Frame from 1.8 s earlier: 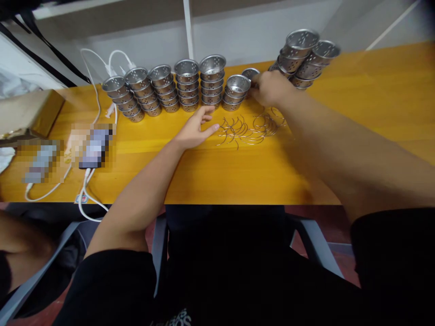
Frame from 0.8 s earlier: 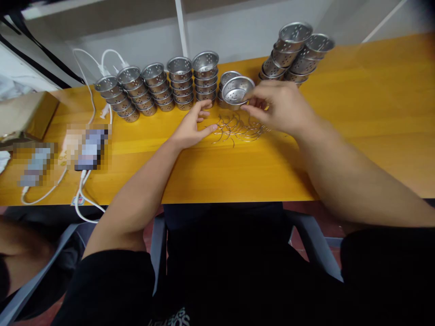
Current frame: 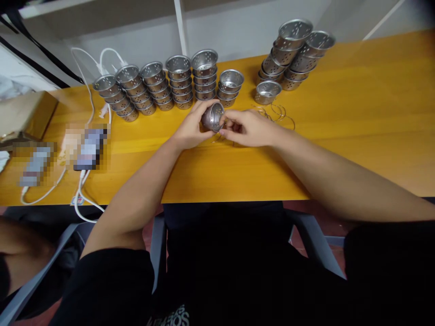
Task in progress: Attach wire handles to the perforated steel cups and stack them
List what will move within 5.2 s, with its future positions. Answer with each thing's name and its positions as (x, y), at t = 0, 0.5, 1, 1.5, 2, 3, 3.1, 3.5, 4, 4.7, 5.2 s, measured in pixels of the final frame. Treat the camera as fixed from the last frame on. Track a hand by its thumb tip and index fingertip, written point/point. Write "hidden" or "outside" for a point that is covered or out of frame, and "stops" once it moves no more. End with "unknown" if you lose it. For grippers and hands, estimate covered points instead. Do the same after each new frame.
perforated steel cup: (213, 117) (214, 118) (204, 108) (218, 113) (237, 64) (232, 70) stops
perforated steel cup: (268, 92) (268, 92) (268, 92) (268, 92) hidden hidden hidden (264, 93) (253, 85) (212, 115) (212, 115)
left hand: (221, 134)/(219, 103) (221, 135)/(221, 105) (215, 123)/(203, 95) (221, 130)/(217, 103) (211, 126)/(211, 107) (210, 128)/(210, 110) (210, 128)/(210, 110) (209, 128)/(210, 110) (212, 128)/(212, 109) (222, 131)/(217, 101) (218, 130)/(219, 101)
right hand: (216, 137)/(219, 131) (214, 129)/(223, 125) (225, 130)/(232, 123) (220, 130)/(215, 128) (236, 79)/(231, 85) (232, 85)/(228, 91) (230, 87)/(225, 84) (272, 92)/(262, 89) (258, 102)/(253, 100) (210, 134)/(210, 128) unknown

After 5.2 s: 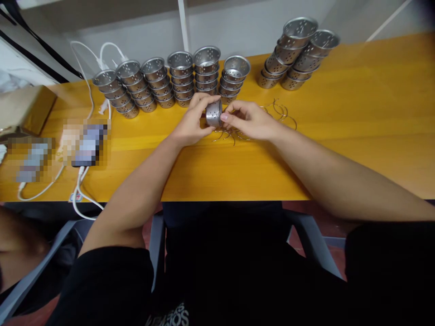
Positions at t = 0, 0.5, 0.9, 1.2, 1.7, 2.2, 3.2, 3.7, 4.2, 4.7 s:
perforated steel cup: (213, 113) (217, 117) (216, 115) (207, 106) (228, 89) (238, 58) stops
left hand: (219, 129)/(221, 99) (221, 130)/(225, 106) (216, 126)/(223, 102) (214, 122)/(206, 93) (217, 125)/(215, 97) (208, 124)/(212, 107) (209, 126)/(212, 109) (210, 129)/(210, 110) (206, 126)/(207, 111) (205, 125)/(207, 111)

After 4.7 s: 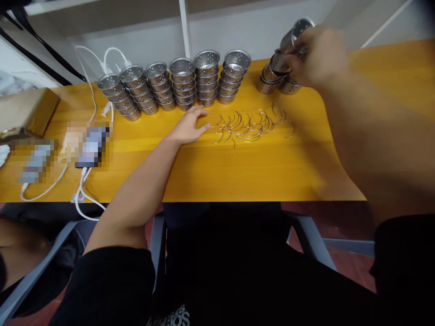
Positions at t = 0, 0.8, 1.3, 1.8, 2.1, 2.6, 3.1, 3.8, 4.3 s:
perforated steel cup: (298, 34) (290, 39) (304, 23) (221, 115) (216, 117) (217, 117) (211, 116) (243, 94) (255, 88)
left hand: (205, 127)/(207, 114) (205, 128)/(207, 116) (208, 127)/(209, 115) (228, 137)/(224, 100) (227, 133)/(223, 105) (224, 134)/(223, 105) (221, 133)/(216, 104) (217, 128)/(213, 100) (214, 128)/(214, 106)
right hand: (286, 63)/(289, 49) (288, 56)/(289, 46) (292, 52)/(287, 44) (212, 132)/(220, 128) (213, 137)/(221, 133) (217, 130)/(224, 126) (220, 124)/(228, 119) (236, 110)/(237, 110) (256, 99)/(249, 96)

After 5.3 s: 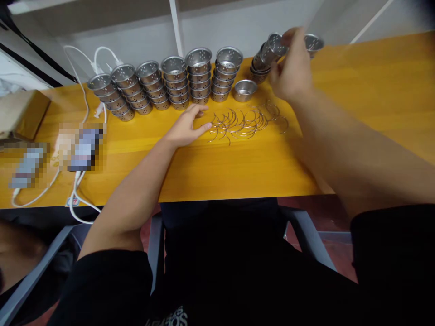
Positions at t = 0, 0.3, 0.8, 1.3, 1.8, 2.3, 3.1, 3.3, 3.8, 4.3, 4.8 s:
perforated steel cup: (273, 48) (272, 48) (230, 85) (207, 115) (209, 114) (203, 114) (219, 107) (256, 76) (248, 81) stops
left hand: (208, 127)/(208, 110) (209, 127)/(208, 111) (215, 128)/(209, 95) (214, 129)/(213, 100) (217, 130)/(213, 100) (213, 128)/(207, 99) (214, 128)/(209, 99) (210, 127)/(207, 106) stops

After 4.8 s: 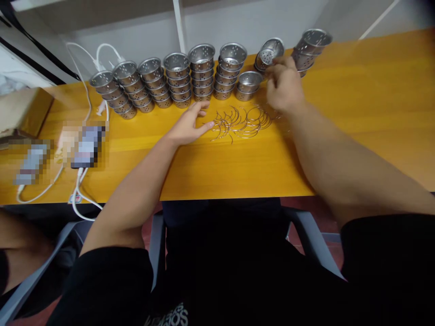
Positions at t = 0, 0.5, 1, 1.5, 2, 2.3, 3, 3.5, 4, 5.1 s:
perforated steel cup: (271, 51) (269, 50) (276, 22) (208, 108) (208, 111) (209, 111) (205, 110) (212, 111) (268, 59) (248, 74)
left hand: (210, 127)/(209, 104) (210, 127)/(208, 106) (212, 126)/(209, 103) (215, 127)/(210, 96) (214, 131)/(213, 97) (214, 131)/(214, 97) (212, 128)/(207, 97) (215, 127)/(215, 103) (211, 124)/(208, 101) (209, 127)/(207, 104)
right hand: (266, 75)/(258, 73) (266, 76)/(261, 73) (268, 55)/(252, 53) (206, 127)/(203, 114) (211, 128)/(214, 124) (208, 128)/(214, 120) (213, 117)/(220, 110) (211, 133)/(207, 124) (266, 77)/(271, 81) (254, 88)/(255, 86)

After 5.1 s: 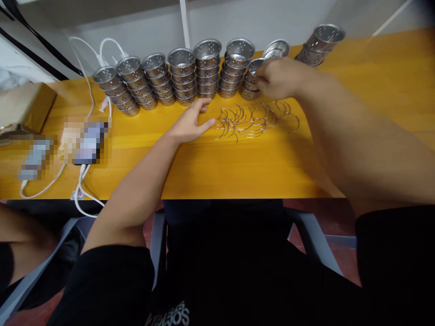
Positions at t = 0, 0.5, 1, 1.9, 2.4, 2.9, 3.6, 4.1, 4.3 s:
perforated steel cup: (276, 51) (276, 51) (279, 54) (294, 58) (244, 60) (214, 103) (214, 108) stops
left hand: (213, 126)/(211, 102) (213, 125)/(211, 102) (211, 126)/(210, 103) (211, 125)/(211, 104) (217, 123)/(213, 90) (221, 121)/(216, 86) (218, 125)/(220, 94) stops

